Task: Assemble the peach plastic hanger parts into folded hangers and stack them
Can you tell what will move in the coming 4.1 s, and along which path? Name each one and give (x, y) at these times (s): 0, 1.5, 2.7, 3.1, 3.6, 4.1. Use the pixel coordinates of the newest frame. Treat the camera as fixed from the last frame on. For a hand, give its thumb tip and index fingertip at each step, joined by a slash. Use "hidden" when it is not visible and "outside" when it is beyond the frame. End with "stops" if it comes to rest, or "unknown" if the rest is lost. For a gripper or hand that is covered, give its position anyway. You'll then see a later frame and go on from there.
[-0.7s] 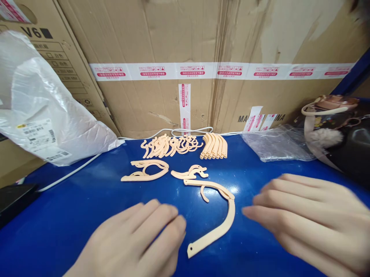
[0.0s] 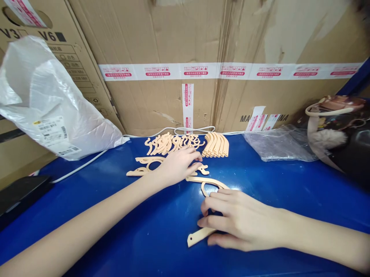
peach hinged hanger body with hook: (224, 188) (235, 167) (235, 169) (236, 169) (237, 170) (233, 171)
small wavy peach hanger extension: (201, 167) (193, 163) (187, 188) (190, 189) (191, 192) (190, 193)
left hand: (201, 163)/(200, 164) (184, 163)/(186, 172) (193, 188)/(182, 195) (190, 190)/(184, 195) (188, 193)/(184, 195) (190, 187)/(184, 192)
right hand: (209, 245)/(201, 227) (206, 182)/(201, 179) (204, 189)/(199, 185) (204, 191)/(199, 186) (204, 192)/(200, 189) (204, 191)/(201, 191)

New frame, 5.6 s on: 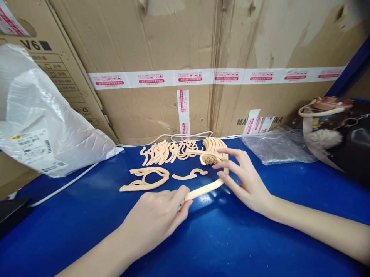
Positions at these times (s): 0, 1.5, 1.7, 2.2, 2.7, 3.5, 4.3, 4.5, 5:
peach hinged hanger body with hook: (223, 166) (220, 177) (220, 176) (221, 176) (225, 181) (227, 183) (220, 181) (220, 181) (219, 193)
small wavy peach hanger extension: hidden hidden hidden hidden hidden (194, 182) (208, 192) (210, 195) (195, 201)
left hand: (190, 199)/(186, 200) (191, 206)/(194, 195) (192, 207)/(194, 196) (191, 208)/(194, 196) (186, 213)/(189, 212) (185, 207)/(197, 207) (188, 210)/(208, 200) (187, 211)/(207, 204) (190, 210)/(206, 212)
right hand: (221, 172)/(214, 170) (216, 173)/(217, 172) (217, 173)/(217, 172) (216, 173)/(217, 173) (217, 171)/(220, 172) (221, 165)/(222, 167) (218, 168)/(219, 170) (217, 168)/(219, 170) (213, 181)/(211, 183)

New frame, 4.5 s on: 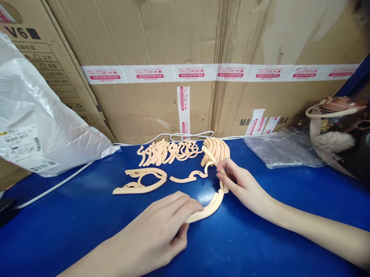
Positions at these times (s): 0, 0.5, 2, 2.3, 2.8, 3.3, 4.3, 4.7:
peach hinged hanger body with hook: (221, 189) (221, 203) (180, 231) (173, 216) (193, 207) (193, 207) (194, 204) (196, 206)
small wavy peach hanger extension: (210, 204) (194, 210) (188, 196) (187, 193) hidden hidden hidden hidden
small wavy peach hanger extension: (188, 178) (188, 178) (221, 175) (227, 176) (212, 181) (206, 188) (212, 195) (211, 198)
left hand: (184, 223)/(206, 215) (187, 222)/(205, 224) (181, 203)/(183, 205) (176, 195)/(182, 194) (189, 210)/(196, 201) (192, 215)/(191, 213) (191, 213)/(196, 210) (193, 216)/(195, 214)
right hand: (219, 173)/(221, 175) (214, 188)/(212, 189) (232, 157)/(229, 155) (226, 164)/(216, 161) (217, 182)/(204, 176) (211, 190)/(208, 195) (209, 199)/(213, 205) (212, 203)/(212, 203)

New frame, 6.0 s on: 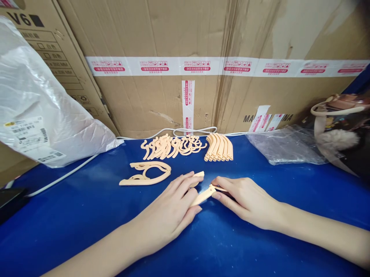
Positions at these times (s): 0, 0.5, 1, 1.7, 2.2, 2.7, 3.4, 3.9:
peach hinged hanger body with hook: (200, 198) (200, 197) (203, 199) (205, 205) (208, 208) (193, 224) (195, 228) (199, 214)
small wavy peach hanger extension: (219, 189) (220, 187) (219, 194) (224, 199) (230, 204) (224, 206) (226, 221) (211, 186)
left hand: (200, 207)/(203, 201) (200, 207)/(207, 195) (200, 208)/(208, 197) (201, 214)/(205, 214) (203, 215)/(206, 218) (187, 203)/(202, 199) (196, 196)/(206, 192) (180, 199)/(204, 184)
right hand: (213, 193)/(216, 196) (214, 192)/(218, 195) (217, 196)/(220, 201) (220, 204)/(222, 204) (222, 209)/(228, 210) (235, 225)/(226, 228) (235, 243)/(213, 233) (225, 191)/(214, 196)

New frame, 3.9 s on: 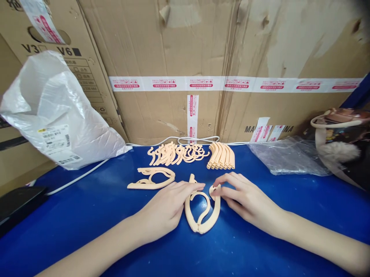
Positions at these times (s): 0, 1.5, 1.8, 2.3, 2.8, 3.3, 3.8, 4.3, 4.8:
peach hinged hanger body with hook: (201, 215) (214, 202) (212, 201) (185, 175) (156, 175) stops
small wavy peach hanger extension: (213, 191) (193, 206) (192, 206) (168, 183) hidden hidden hidden hidden hidden
left hand: (184, 201)/(206, 188) (206, 226)/(206, 178) (204, 224)/(207, 180) (177, 192)/(185, 163) (148, 184)/(154, 162) (151, 184)/(155, 159) (151, 185)/(155, 158) (135, 184)/(145, 160) (137, 182)/(147, 159)
right hand: (226, 195)/(215, 200) (220, 193)/(226, 202) (219, 193)/(228, 203) (228, 178)/(225, 196) (223, 197)/(216, 197) stops

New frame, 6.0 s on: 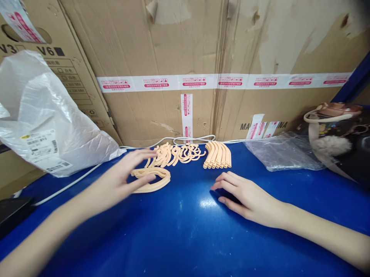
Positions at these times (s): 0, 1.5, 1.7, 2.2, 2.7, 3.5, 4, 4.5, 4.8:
pair of curved peach hanger arms: hidden (234, 152) (229, 200) (213, 211) (212, 211) (213, 214) (211, 213) stops
small peach hanger hook: hidden hidden hidden hidden hidden (190, 154) (186, 153) (208, 188) (214, 189)
left hand: (155, 178)/(158, 158) (196, 212)/(202, 186) (207, 209)/(207, 184) (195, 214)/(196, 211) (200, 218)/(198, 208) (201, 215)/(200, 208) (199, 214)/(198, 210) (198, 216)/(196, 212) (197, 217)/(196, 213)
right hand: (221, 197)/(213, 193) (226, 149)/(225, 146) (221, 195)/(212, 185) (220, 222)/(221, 214) (216, 221)/(225, 213) (189, 158)/(191, 158) (184, 154)/(185, 156) (218, 195)/(219, 197) (224, 198)/(226, 201)

